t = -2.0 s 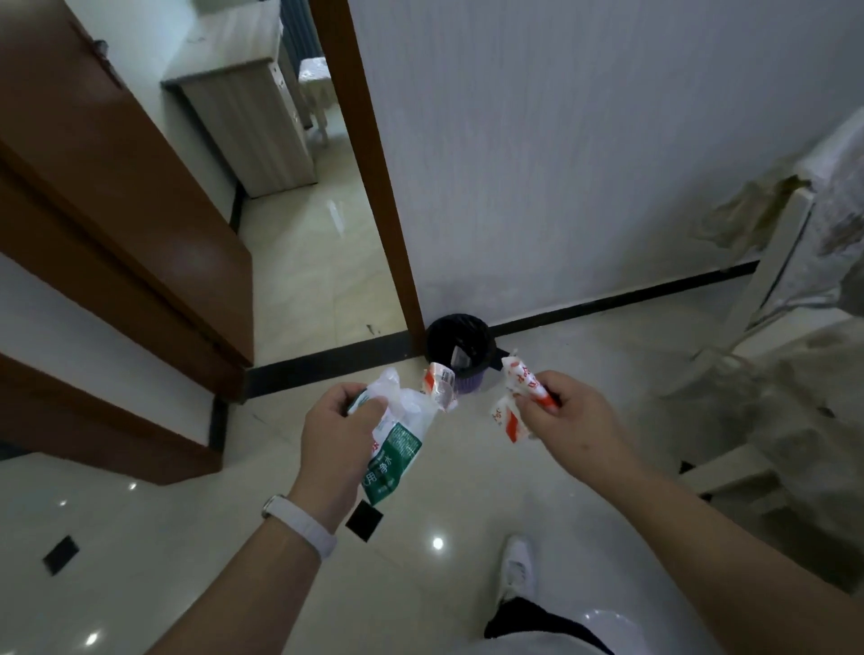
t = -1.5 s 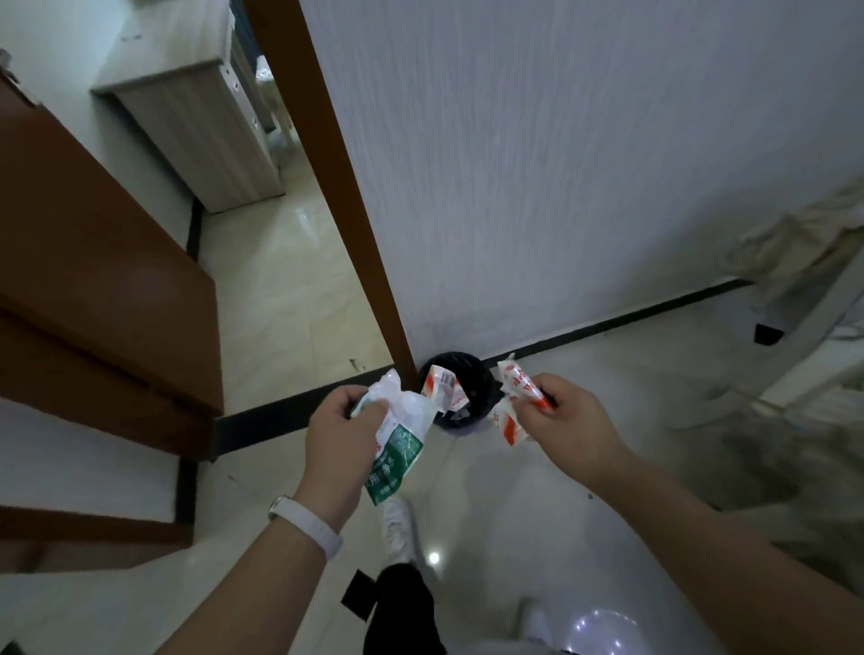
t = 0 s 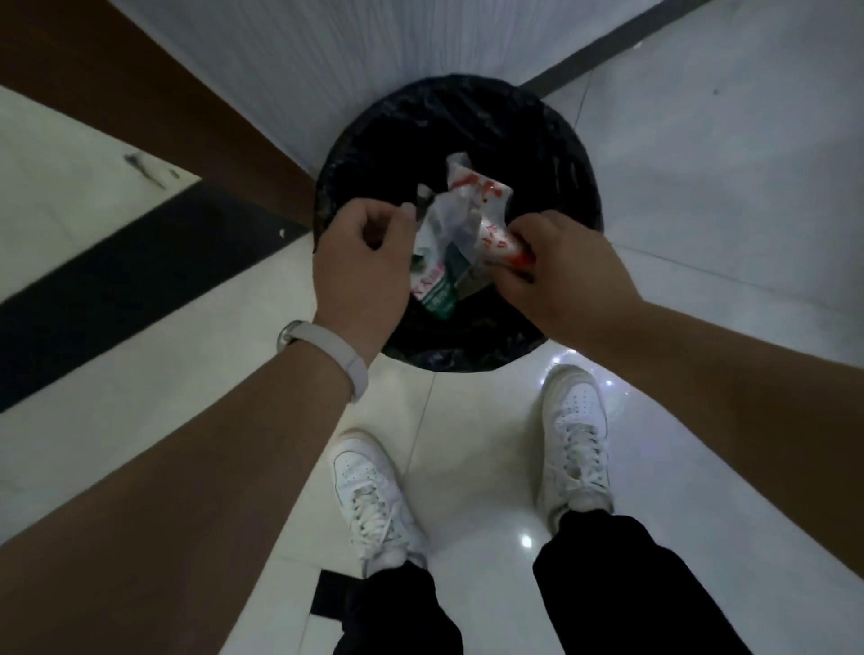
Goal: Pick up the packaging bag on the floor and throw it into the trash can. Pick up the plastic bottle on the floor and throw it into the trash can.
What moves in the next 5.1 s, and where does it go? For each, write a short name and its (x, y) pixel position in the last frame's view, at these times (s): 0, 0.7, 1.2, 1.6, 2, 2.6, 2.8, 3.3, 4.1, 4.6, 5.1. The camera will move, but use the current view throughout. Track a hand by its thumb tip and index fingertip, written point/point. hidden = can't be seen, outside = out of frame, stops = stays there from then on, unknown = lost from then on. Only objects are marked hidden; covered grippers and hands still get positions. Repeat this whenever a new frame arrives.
white and green packaging bag bunch: (445, 250) (449, 273) (449, 273) (449, 273) (449, 273) hidden hidden hidden hidden hidden hidden
orange and white wrapper: (501, 246) (585, 68) hidden hidden hidden hidden hidden hidden hidden hidden hidden

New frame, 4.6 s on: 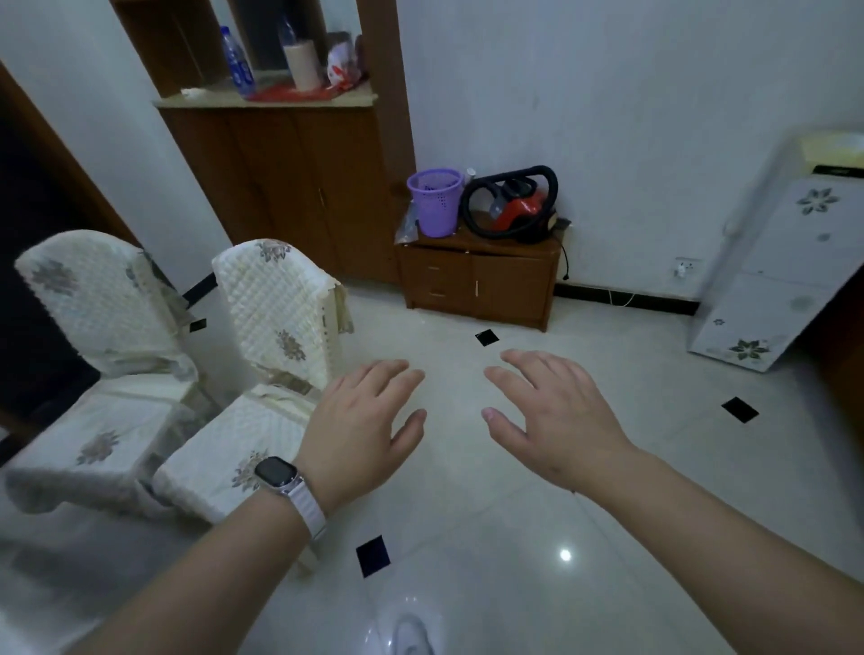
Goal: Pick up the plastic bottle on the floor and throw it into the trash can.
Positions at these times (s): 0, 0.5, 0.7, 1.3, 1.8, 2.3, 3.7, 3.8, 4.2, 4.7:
left hand: (418, 412)/(413, 378) (379, 251)/(377, 235) (380, 217)/(377, 203) (410, 170)/(404, 165) (349, 165)/(340, 162) (270, 149)/(262, 149) (127, 172)/(117, 174) (108, 172)/(97, 174) (49, 177)/(38, 182) outside
right hand: (493, 409)/(496, 380) (421, 247)/(429, 240) (417, 210)/(423, 203) (434, 157)/(433, 153) (373, 155)/(370, 155) (288, 138)/(285, 136) (136, 152)/(133, 158) (116, 152)/(113, 158) (61, 162)/(57, 167) outside

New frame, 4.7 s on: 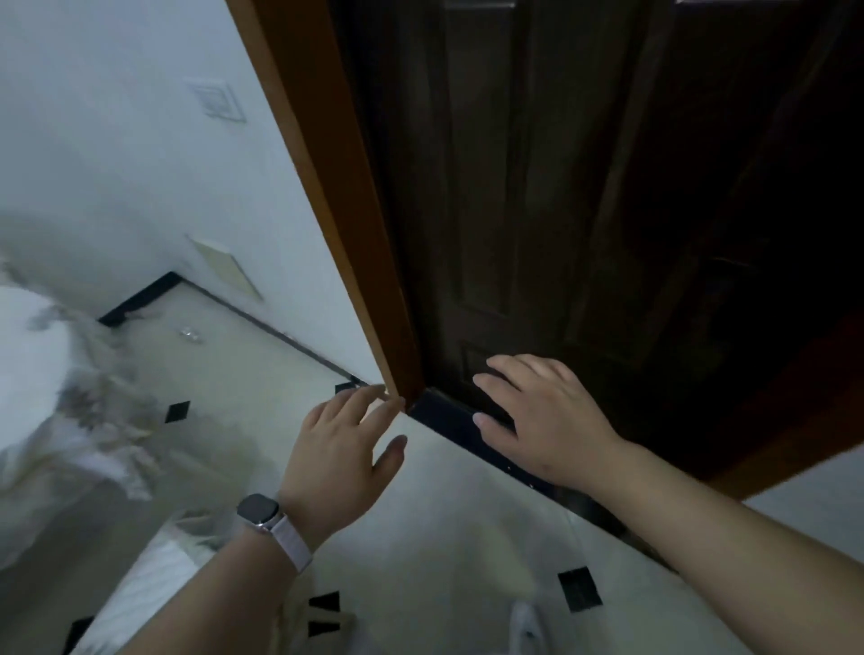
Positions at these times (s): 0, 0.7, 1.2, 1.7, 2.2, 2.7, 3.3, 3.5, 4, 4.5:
left hand: (401, 438)/(396, 406) (230, 346)/(223, 334) (115, 296)/(108, 290) (64, 259)/(54, 260) (24, 255)/(19, 256) outside outside outside (10, 209)/(11, 214) (101, 274)/(101, 281)
right hand: (480, 412)/(480, 381) (286, 300)/(291, 289) (175, 248)/(187, 245) (106, 226)/(112, 228) (63, 220)/(70, 221) (41, 199)/(50, 199) (25, 184)/(38, 191) (33, 186)/(42, 190) (36, 195)/(46, 197) (102, 259)/(108, 259)

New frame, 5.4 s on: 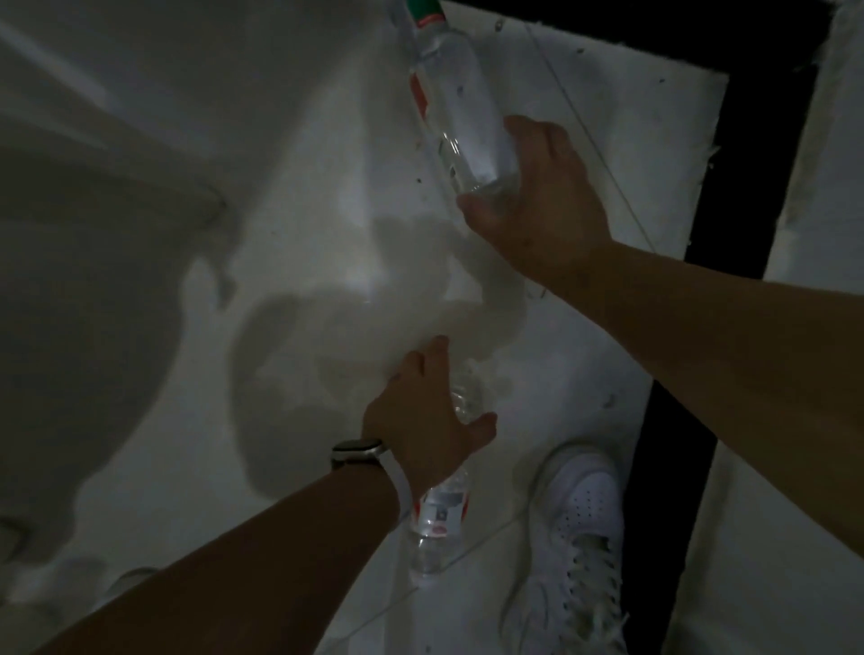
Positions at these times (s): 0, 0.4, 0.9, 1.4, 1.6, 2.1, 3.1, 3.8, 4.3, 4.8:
round clear plastic water bottle: (444, 483) (434, 454) (369, 429) hidden hidden hidden hidden hidden hidden hidden
square plastic bottle with red and white label: (455, 108) (444, 115) (482, 143) hidden hidden hidden hidden hidden hidden hidden
left hand: (498, 411)/(442, 325) (467, 399)/(415, 343) (401, 420)/(350, 307) unknown
right hand: (461, 197)/(508, 119) (461, 188)/(507, 122) (512, 223)/(571, 177) unknown

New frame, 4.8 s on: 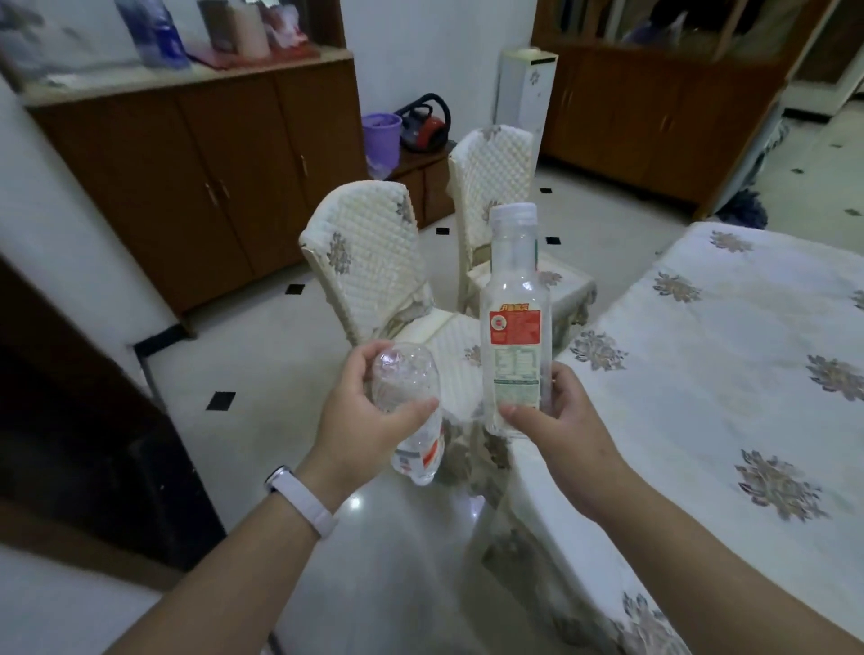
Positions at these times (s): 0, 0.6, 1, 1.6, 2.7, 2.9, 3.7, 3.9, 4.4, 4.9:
round clear plastic water bottle: (409, 411) (267, 288) (235, 213) (189, 181) (232, 115) (252, 95) (328, 75) (349, 73) (422, 66) (479, 70)
square plastic bottle with red and white label: (516, 332) (348, 241) (293, 171) (240, 152) (266, 98) (284, 81) (351, 66) (375, 67) (453, 67) (506, 73)
left hand: (432, 404)/(397, 350) (280, 274)/(250, 246) (245, 208)/(218, 180) (196, 172)/(176, 153) (239, 112)/(233, 100) (259, 93)/(254, 80) (332, 71)/(337, 64) (350, 67)/(359, 64) (426, 67)/(431, 54) (482, 70)/(489, 61)
right hand: (500, 410)/(513, 374) (342, 291)/(352, 270) (291, 200)/(301, 193) (236, 174)/(249, 169) (257, 112)/(271, 112) (275, 95)/(288, 95) (334, 76)/(351, 81) (358, 79)/(372, 81) (437, 74)/(451, 80) (491, 82)/(501, 83)

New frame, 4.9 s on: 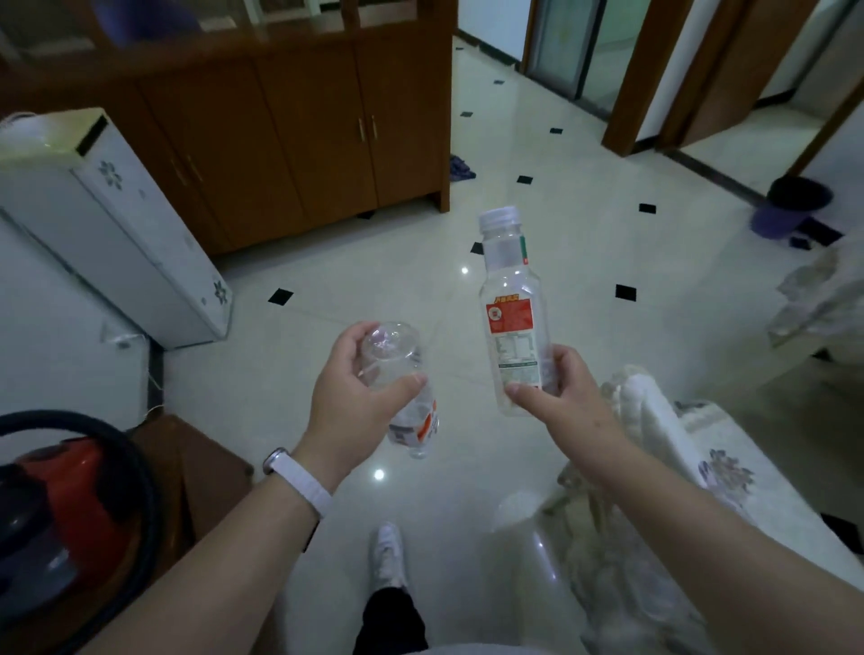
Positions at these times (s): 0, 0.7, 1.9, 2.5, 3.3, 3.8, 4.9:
round clear plastic water bottle: (401, 386) (430, 180) (625, 37) (695, 22) (769, 9) outside outside
square plastic bottle with red and white label: (514, 321) (522, 160) (699, 29) (762, 25) (843, 4) outside outside
left hand: (423, 380)/(390, 328) (445, 180)/(432, 148) (633, 36)/(635, 17) (702, 23)/(710, 3) (777, 7)/outside outside outside
right hand: (508, 385)/(527, 357) (502, 198)/(521, 187) (669, 54)/(686, 50) (730, 43)/(745, 45) (813, 19)/(832, 18) (837, 0)/outside outside

